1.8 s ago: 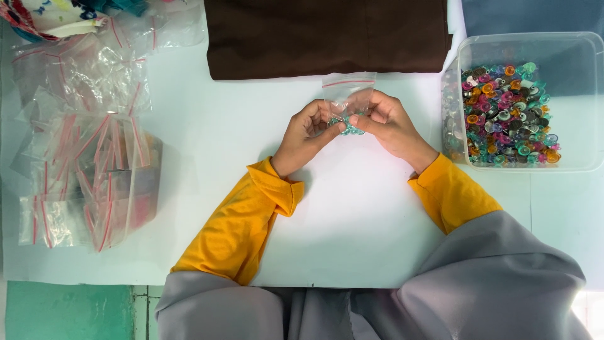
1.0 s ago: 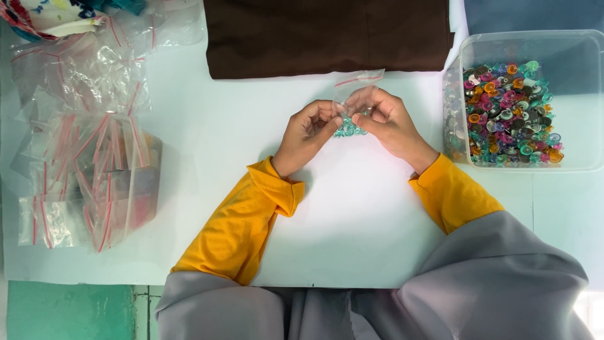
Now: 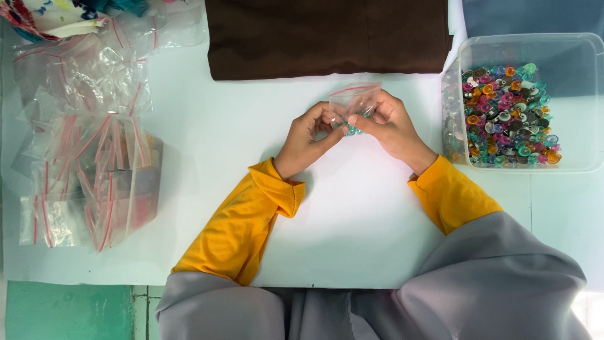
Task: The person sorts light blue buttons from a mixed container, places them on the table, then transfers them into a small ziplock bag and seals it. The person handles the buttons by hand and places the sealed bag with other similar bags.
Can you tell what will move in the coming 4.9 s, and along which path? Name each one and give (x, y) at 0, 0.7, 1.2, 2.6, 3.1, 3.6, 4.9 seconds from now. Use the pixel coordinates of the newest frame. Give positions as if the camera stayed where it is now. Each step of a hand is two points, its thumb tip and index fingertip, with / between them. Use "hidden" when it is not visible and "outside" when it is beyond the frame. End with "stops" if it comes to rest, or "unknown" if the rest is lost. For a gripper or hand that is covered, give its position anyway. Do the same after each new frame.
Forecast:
small ziplock bag of light blue buttons: (353, 109) (335, 112) (343, 113) (349, 104) (350, 110) (344, 102) (345, 105)
left hand: (349, 128)/(344, 115) (348, 133)/(339, 113) (342, 135)/(343, 114) (339, 121)/(342, 115) (344, 120)/(333, 121) (339, 120)/(340, 115) (336, 116)/(338, 117)
right hand: (349, 119)/(353, 104) (351, 118)/(352, 111) (347, 123)/(347, 113) (347, 122)/(346, 110) (339, 136)/(341, 112) (339, 136)/(343, 116) (347, 121)/(349, 114)

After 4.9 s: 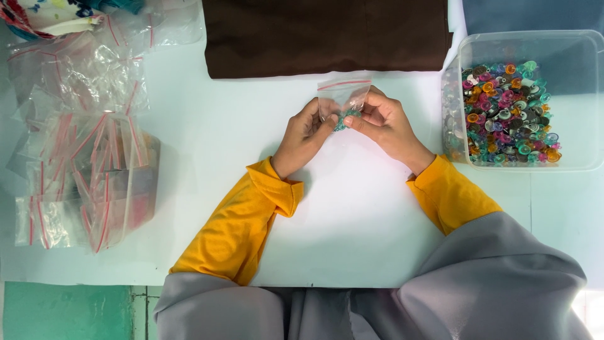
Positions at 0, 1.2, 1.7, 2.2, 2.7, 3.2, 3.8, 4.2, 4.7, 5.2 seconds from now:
small ziplock bag of light blue buttons: (343, 103) (346, 108) (349, 104) (360, 97) (352, 112) (350, 94) (344, 103) (345, 108) (344, 122) (339, 127)
left hand: (334, 114)/(337, 115) (336, 129)/(340, 116) (343, 127)/(342, 108) (347, 128)/(341, 111) (336, 117)/(335, 117) (331, 109)/(333, 114) (335, 114)/(333, 116) (332, 118)/(335, 116) (333, 130)/(333, 117) (322, 103)/(322, 104)
right hand: (346, 119)/(348, 112) (344, 118)/(345, 113) (346, 121)/(345, 106) (346, 120)/(346, 109) (341, 132)/(342, 111) (346, 119)/(346, 109) (348, 118)/(347, 109) (353, 112)/(349, 109) (354, 105)/(352, 101) (357, 101)/(355, 100)

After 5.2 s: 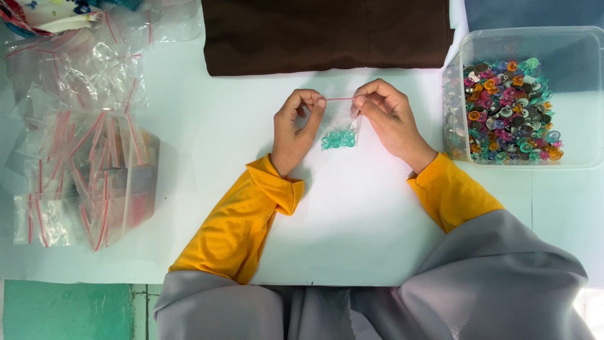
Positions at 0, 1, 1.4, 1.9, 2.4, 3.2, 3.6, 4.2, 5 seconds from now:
small ziplock bag of light blue buttons: (339, 125) (343, 139) (341, 138) (342, 134) (339, 129) (334, 126) (308, 124) (143, 146) (79, 212)
left hand: (322, 100)/(321, 101) (338, 113)/(336, 116) (342, 116)/(340, 111) (334, 109)/(331, 110) (329, 105)/(321, 112) (325, 117)/(322, 115) (299, 141)/(293, 118) (116, 217)/(95, 205) (133, 225)/(128, 229)
right hand: (357, 99)/(355, 98) (347, 114)/(350, 111) (343, 118)/(347, 114) (352, 107)/(349, 108) (353, 104)/(350, 104) (343, 119)/(340, 104) (316, 131)/(314, 120) (116, 166)/(105, 158) (23, 209)/(14, 218)

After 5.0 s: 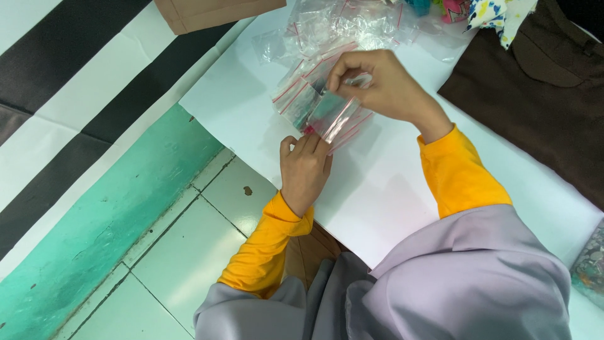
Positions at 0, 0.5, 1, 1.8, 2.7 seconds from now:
small ziplock bag of light blue buttons: (334, 115) (314, 123) (306, 125) (316, 119) (316, 119)
left hand: (322, 148)/(324, 149) (323, 148)/(317, 134) (311, 141)/(310, 135) (354, 172)/(354, 159) (405, 152)/(408, 136)
right hand: (333, 89)/(331, 91) (334, 121)/(324, 120) (320, 118)/(319, 122) (369, 120)/(355, 111) (414, 151)/(415, 137)

